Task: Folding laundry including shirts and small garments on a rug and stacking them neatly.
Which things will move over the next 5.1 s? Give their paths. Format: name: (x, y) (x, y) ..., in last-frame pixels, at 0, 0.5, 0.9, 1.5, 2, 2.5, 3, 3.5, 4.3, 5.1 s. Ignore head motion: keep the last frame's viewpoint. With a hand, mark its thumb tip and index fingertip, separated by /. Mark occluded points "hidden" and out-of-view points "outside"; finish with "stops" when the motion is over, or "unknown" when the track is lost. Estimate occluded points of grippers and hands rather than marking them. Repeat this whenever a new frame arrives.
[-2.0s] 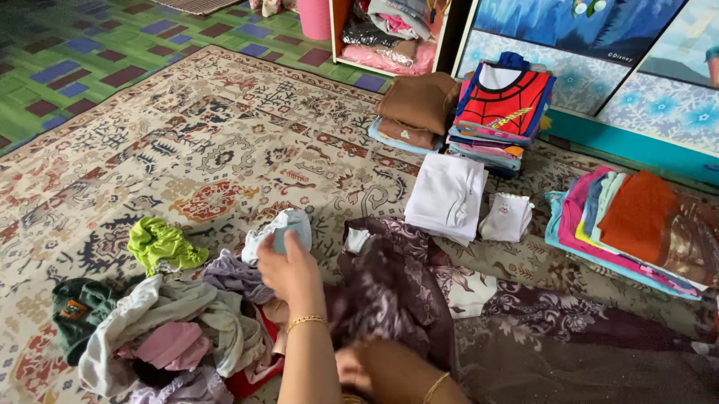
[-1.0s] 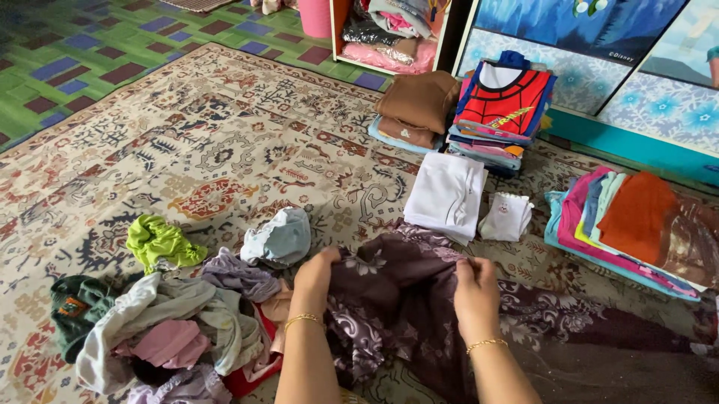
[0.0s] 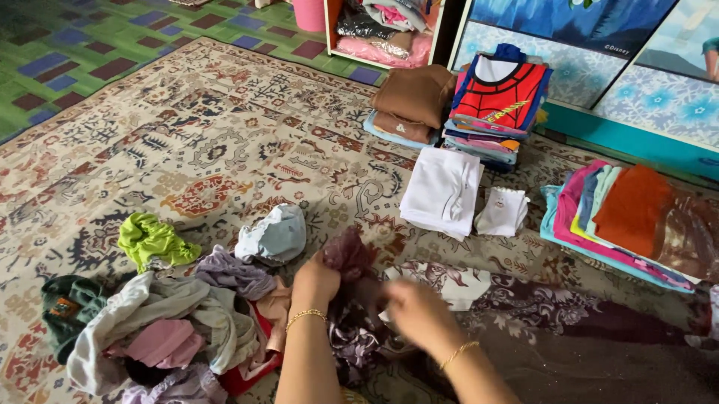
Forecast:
dark purple floral dress: (494, 325) (440, 296) (494, 318) (482, 315) (478, 312) (474, 315) (465, 313) (457, 308) (468, 308) (395, 268)
left hand: (338, 265)/(324, 256) (320, 237)/(319, 222) (330, 261)/(308, 242) (307, 258)/(310, 263) (319, 308)/(300, 294) (333, 293)/(338, 299) (335, 257)/(324, 266) (306, 267)/(300, 260) (310, 282)/(308, 263) (302, 255)/(293, 271)
right hand: (394, 307)/(385, 298) (455, 266)/(467, 249) (410, 285)/(430, 258) (379, 267)/(382, 266) (378, 300)/(383, 290) (334, 353)/(317, 315) (280, 392)/(300, 343) (314, 340)/(314, 329) (322, 306)/(326, 253) (365, 155)/(362, 146)

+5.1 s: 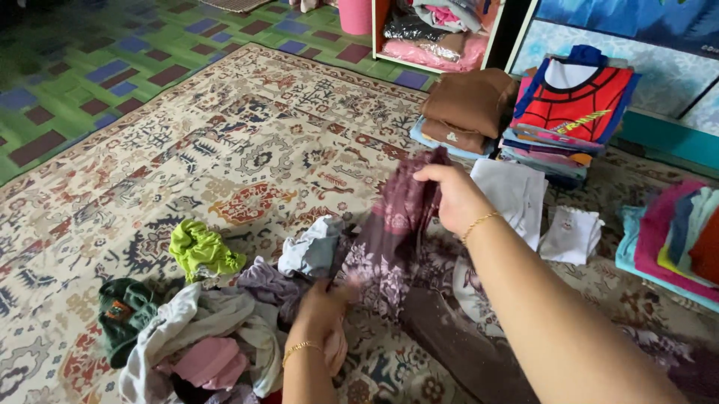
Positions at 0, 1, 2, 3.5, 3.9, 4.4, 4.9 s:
dark purple floral dress: (444, 297) (462, 298) (455, 312) (453, 313) (474, 322) (514, 342) (514, 352)
left hand: (343, 274)/(332, 288) (345, 286)/(328, 287) (347, 276)/(335, 285) (333, 292)/(317, 289) (329, 283)/(305, 284) (330, 273)/(317, 278) (338, 269)/(325, 281)
right hand: (417, 175)/(413, 164) (358, 233)/(383, 216) (446, 231)/(444, 227) (432, 214)/(433, 202) (473, 370)/(475, 347) (377, 335)/(397, 291) (522, 337)/(546, 307)

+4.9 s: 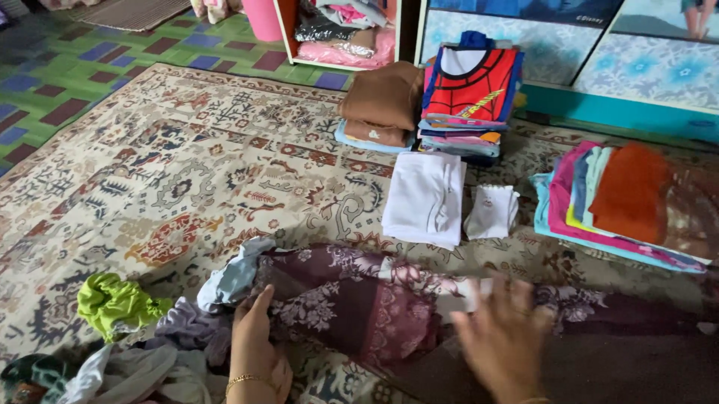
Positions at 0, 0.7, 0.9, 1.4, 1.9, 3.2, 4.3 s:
dark purple floral dress: (449, 331) (479, 334) (475, 330) (478, 333) (504, 348) (643, 398) (627, 382)
left hand: (269, 286)/(261, 299) (347, 301)/(328, 274) (311, 285)/(293, 274) (289, 302)/(266, 304) (293, 293)/(247, 300) (453, 321)/(448, 292) (402, 298)/(376, 271)
right hand: (454, 315)/(472, 281) (343, 323)/(354, 283) (341, 324)/(353, 280) (335, 329)/(346, 287) (358, 331)/(369, 290) (483, 330)/(523, 287) (429, 314)/(432, 294)

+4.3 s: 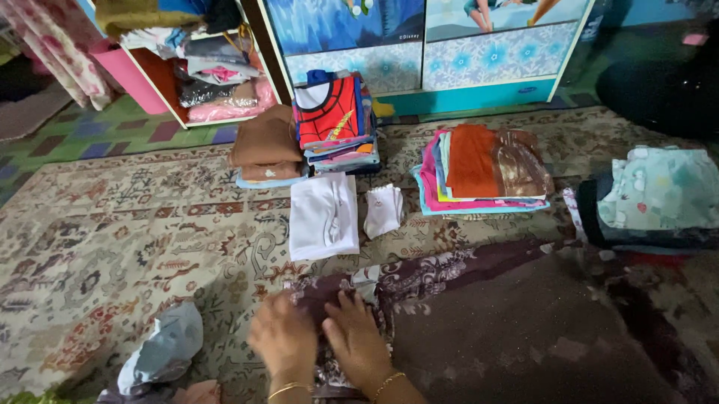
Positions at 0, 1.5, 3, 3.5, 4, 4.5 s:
dark purple floral dress: (494, 320) (561, 332) (522, 331) (485, 325) (507, 333) (507, 312)
left hand: (309, 318)/(281, 302) (443, 321)/(435, 299) (379, 311)/(373, 318) (406, 297)/(380, 277) (463, 297)/(473, 279) (495, 321)/(483, 284)
right hand: (325, 325)/(331, 305) (472, 304)/(468, 304) (425, 315)/(443, 285) (441, 291)/(436, 285) (532, 294)/(540, 301) (494, 310)/(497, 275)

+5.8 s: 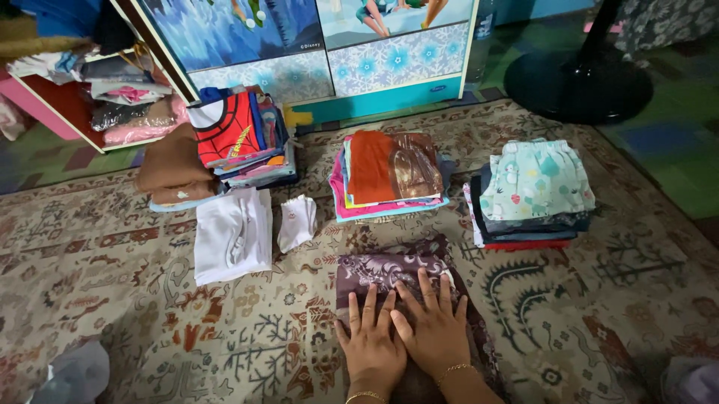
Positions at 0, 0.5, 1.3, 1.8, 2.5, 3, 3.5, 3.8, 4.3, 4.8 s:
dark purple floral dress: (404, 314) (400, 321) (396, 331) (359, 347) (365, 329) (383, 299) stops
folded clothes stack with orange top: (389, 172) (389, 172) (389, 172) (389, 172) (389, 172) (389, 172) (393, 171) (395, 169) (375, 184) (360, 321)
left hand: (397, 326)/(390, 290) (376, 326)/(348, 292) unknown
right hand: (395, 317)/(399, 279) (405, 306)/(420, 280) (401, 293)/(412, 264) (410, 319)/(442, 332) (412, 289)/(447, 278) (435, 167)/(460, 162) (426, 159)/(430, 173) (430, 167)/(426, 175) (428, 179)/(414, 187) (412, 306)/(412, 318)

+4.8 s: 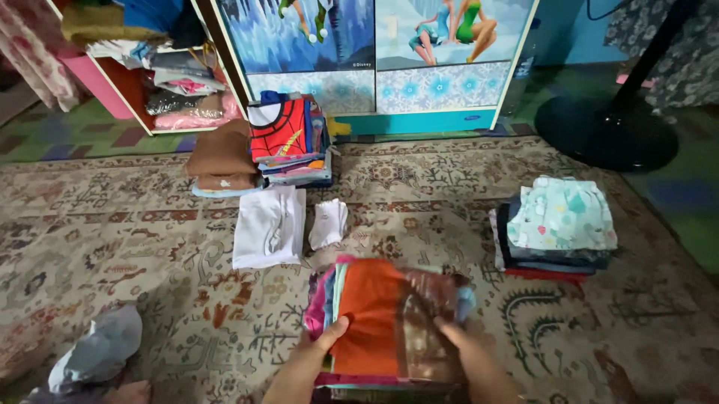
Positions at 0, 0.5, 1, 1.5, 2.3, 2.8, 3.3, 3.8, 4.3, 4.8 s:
dark purple floral dress: (458, 283) (458, 283) (458, 283) (458, 283) (449, 280) (392, 396) (392, 392) (391, 389) (390, 386) (414, 283)
folded clothes stack with orange top: (391, 323) (391, 330) (385, 332) (391, 333) (383, 327) (392, 327) (394, 320) (391, 319) (386, 319) (413, 223)
left hand: (339, 321)/(312, 320) (379, 325)/(374, 293) (387, 327)/(385, 292) (390, 327)/(389, 291) (311, 312)/(320, 338) (324, 345)/(334, 322) (329, 317)/(345, 317) (325, 322)/(337, 317) (326, 316)/(338, 319) (350, 219)/(363, 222)
right hand: (443, 314)/(440, 327) (413, 312)/(441, 270) (385, 325)/(396, 287) (388, 323)/(399, 287) (453, 313)/(456, 316) (453, 303)/(418, 321) (438, 360)/(437, 312) (442, 345)/(437, 306) (435, 322)/(420, 313) (455, 221)/(441, 225)

